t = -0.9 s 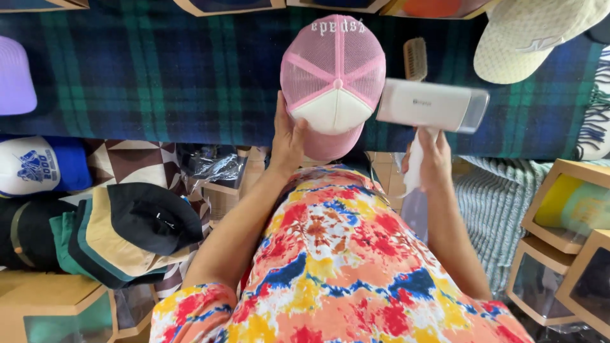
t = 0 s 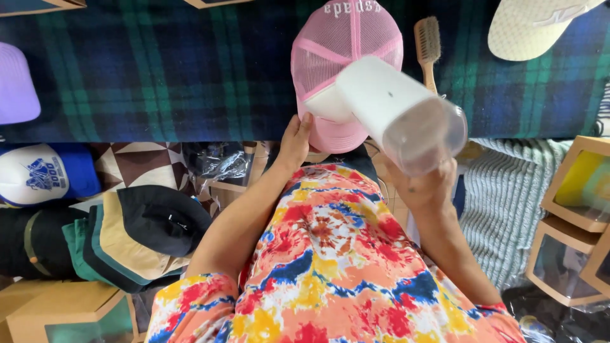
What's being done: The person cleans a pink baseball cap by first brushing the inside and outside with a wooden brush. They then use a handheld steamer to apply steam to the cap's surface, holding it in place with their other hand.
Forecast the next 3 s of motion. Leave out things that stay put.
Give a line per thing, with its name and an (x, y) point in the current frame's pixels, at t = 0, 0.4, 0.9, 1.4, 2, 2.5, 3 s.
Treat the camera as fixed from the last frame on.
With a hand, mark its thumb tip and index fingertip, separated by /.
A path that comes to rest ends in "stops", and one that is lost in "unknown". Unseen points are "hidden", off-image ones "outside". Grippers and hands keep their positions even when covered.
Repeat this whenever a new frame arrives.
white handheld steamer: (398, 114) (418, 151) (354, 162) (353, 156) (416, 134) (430, 153) (302, 110)
left hand: (307, 111)/(312, 121) (305, 112)/(310, 121) (300, 118)/(311, 121) (297, 117)/(310, 122) (302, 117)/(310, 121) (306, 132)/(309, 137) (304, 152)/(297, 140)
right hand: (393, 152)/(414, 140) (399, 166)/(420, 154) (372, 190)/(381, 168) (368, 185)/(386, 164) (387, 167)/(407, 160) (403, 197)/(416, 189) (356, 137)/(349, 124)

